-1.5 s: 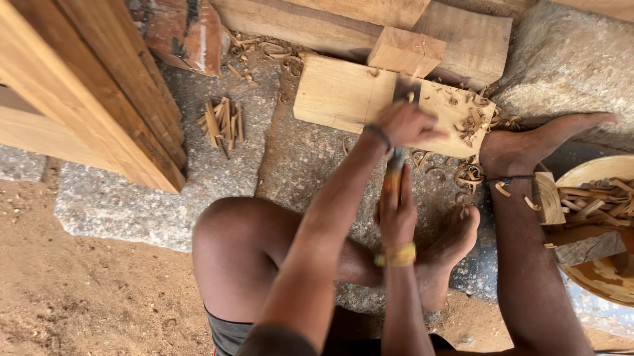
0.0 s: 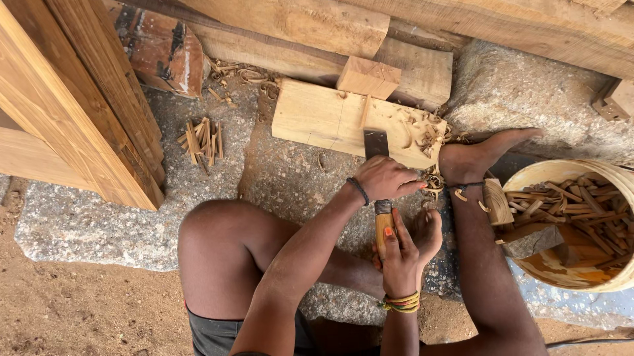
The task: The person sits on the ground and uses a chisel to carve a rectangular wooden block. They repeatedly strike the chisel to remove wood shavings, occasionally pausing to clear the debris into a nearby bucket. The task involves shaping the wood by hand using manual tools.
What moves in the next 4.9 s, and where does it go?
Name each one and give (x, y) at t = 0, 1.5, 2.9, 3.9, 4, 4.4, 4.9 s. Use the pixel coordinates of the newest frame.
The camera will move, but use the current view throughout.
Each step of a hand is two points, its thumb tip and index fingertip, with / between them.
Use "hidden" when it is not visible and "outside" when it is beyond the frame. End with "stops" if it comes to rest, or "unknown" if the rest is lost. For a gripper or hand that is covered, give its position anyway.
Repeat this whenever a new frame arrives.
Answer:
wide chisel with wooden handle: (382, 201) (376, 197) (375, 163) (412, 202) (410, 201) (406, 201) (384, 201)
left hand: (422, 189)/(411, 179) (418, 185)/(395, 181) (418, 156)/(404, 143) (364, 137)/(361, 119) (365, 136)/(360, 120) (368, 136)/(360, 107) (424, 193)/(419, 177)
right hand: (392, 228)/(400, 212) (377, 228)/(386, 208) (373, 186)/(382, 169) (411, 239)/(417, 222) (409, 239)/(416, 222) (404, 240)/(412, 223) (389, 235)/(401, 216)

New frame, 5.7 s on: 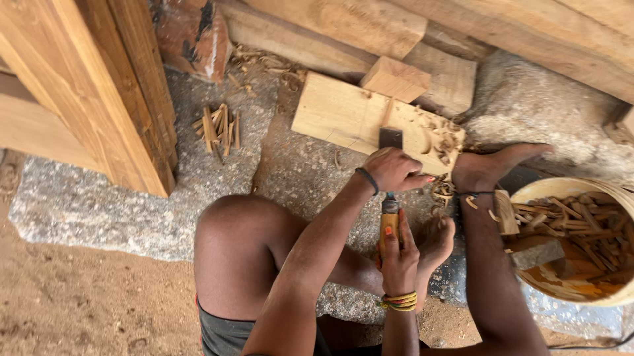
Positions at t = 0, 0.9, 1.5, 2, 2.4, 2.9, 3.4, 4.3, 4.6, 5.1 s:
wide chisel with wooden handle: (390, 196) (389, 172) (401, 200) (400, 199) (397, 197) (392, 199) (396, 193) (393, 193) (393, 191) (397, 182)
left hand: (430, 182)/(408, 177) (434, 158)/(422, 148) (441, 194)/(425, 185) (439, 192)/(419, 184) (438, 190)/(415, 182) (438, 189)/(409, 183) (438, 180)/(417, 175) (437, 182)/(415, 173) (438, 183)/(412, 172) (442, 171)/(417, 162)
right hand: (389, 233)/(399, 213) (541, 140)/(532, 142) (553, 151)/(511, 134) (554, 149)/(508, 130) (558, 149)/(508, 131) (549, 153)/(546, 146) (552, 150)/(518, 137) (540, 155)/(537, 135) (536, 151)/(506, 127) (524, 147)/(496, 122)

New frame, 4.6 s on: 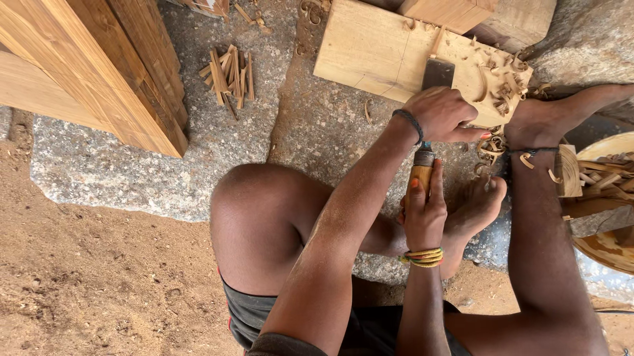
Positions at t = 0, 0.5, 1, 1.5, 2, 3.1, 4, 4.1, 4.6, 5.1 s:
wide chisel with wooden handle: (425, 146) (431, 135) (426, 118) (462, 149) (445, 160) (431, 161) (429, 156) (428, 156) (420, 147) (420, 118)
left hand: (484, 140)/(451, 125) (491, 125)/(459, 111) (489, 106)/(471, 94) (433, 79)/(425, 39) (419, 78)/(419, 52) (483, 169)/(482, 139) (484, 152)/(451, 142) (484, 150)/(452, 139) (479, 143)/(450, 127) (478, 115)/(446, 104)
right hand: (627, 99)/(586, 64) (608, 92)/(572, 57) outside/(609, 69) (621, 89)/(633, 88) outside/(627, 94) (616, 89)/(633, 84) outside/(604, 92) outside/(600, 91) outside/(615, 71) outside/(608, 79)

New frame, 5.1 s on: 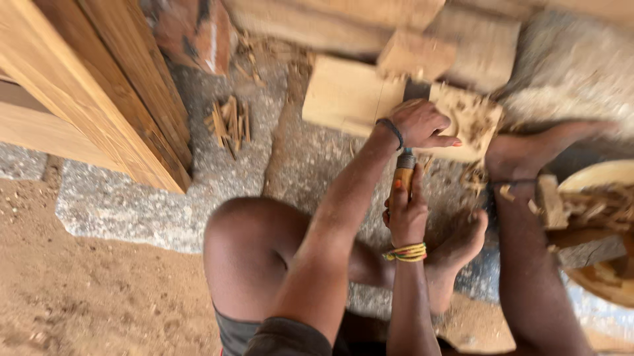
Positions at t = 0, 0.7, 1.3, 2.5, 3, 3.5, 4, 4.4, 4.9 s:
wide chisel with wooden handle: (407, 151) (458, 171) (420, 187) (472, 190) (445, 178) (437, 174) stops
thin wooden peg: (406, 97) (404, 101) (400, 101) (235, 122) (205, 130) stops
left hand: (457, 148)/(428, 138) (414, 114)/(402, 89) (383, 105)/(377, 102) (226, 145)/(219, 139) (215, 154)/(196, 148) (197, 195)/(196, 195) (379, 188)/(378, 184) (590, 232)/(580, 221) (579, 190)/(589, 184)
right hand: (612, 136)/(584, 109) (614, 138)/(601, 119) (614, 134)/(600, 120) (624, 160)/(577, 111) (602, 156)/(555, 104) (583, 166)/(566, 138) (473, 237)/(479, 226) (452, 210)/(455, 210) (458, 204)/(464, 203)

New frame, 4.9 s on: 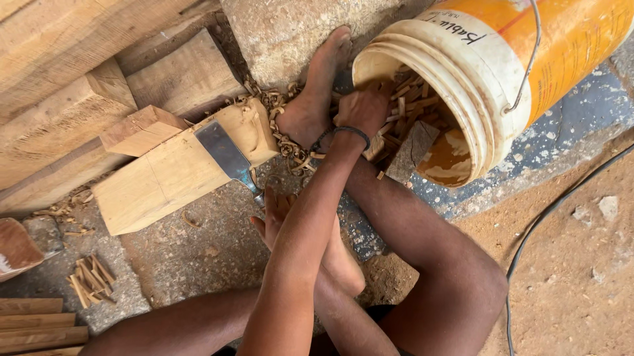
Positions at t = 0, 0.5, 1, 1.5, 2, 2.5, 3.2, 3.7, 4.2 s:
wide chisel with wooden handle: (252, 185) (252, 185) (252, 185) (252, 185) (254, 189) (264, 183) (248, 203) (241, 211) (243, 213)
thin wooden peg: hidden hidden hidden (384, 98) (147, 196) (152, 186) (149, 181) (157, 176) (153, 170)
left hand: (380, 99)/(386, 88) (368, 103)/(370, 94) (383, 112)/(384, 114) (369, 116)/(368, 101) (153, 188)/(157, 184) (152, 177)/(163, 156) (190, 192)/(166, 165) (189, 186)/(168, 160) (192, 179)/(173, 158)
right hand: (265, 202)/(275, 195) (259, 207)/(271, 198) (254, 208)/(267, 197) (251, 213)/(265, 201) (253, 225)/(269, 204) (259, 223)/(278, 207) (254, 238)/(255, 224) (259, 242)/(247, 235) (252, 247)/(252, 236)

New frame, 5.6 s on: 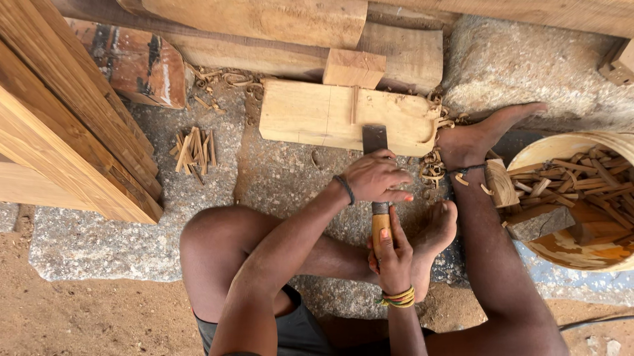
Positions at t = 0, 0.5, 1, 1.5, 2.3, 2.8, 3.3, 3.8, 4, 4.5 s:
wide chisel with wooden handle: (379, 198) (374, 196) (372, 190) (367, 163) (389, 186) (382, 194) (377, 192) (371, 191) (371, 191) (369, 184)
left hand: (411, 199)/(408, 182) (410, 188)/(393, 180) (407, 176)/(386, 172) (409, 154)/(385, 146) (429, 177)/(420, 168) (419, 182)/(405, 175) (416, 175)/(404, 167) (412, 171)/(393, 170) (413, 170)/(393, 170) (412, 167)/(389, 165)
right hand: (385, 229)/(390, 209) (389, 227)/(385, 208) (384, 220)/(383, 199) (374, 193)/(378, 175) (399, 214)/(396, 193) (396, 224)/(392, 206) (391, 224)/(388, 203) (381, 222)/(382, 200) (380, 221)/(381, 201) (375, 214)/(379, 193)

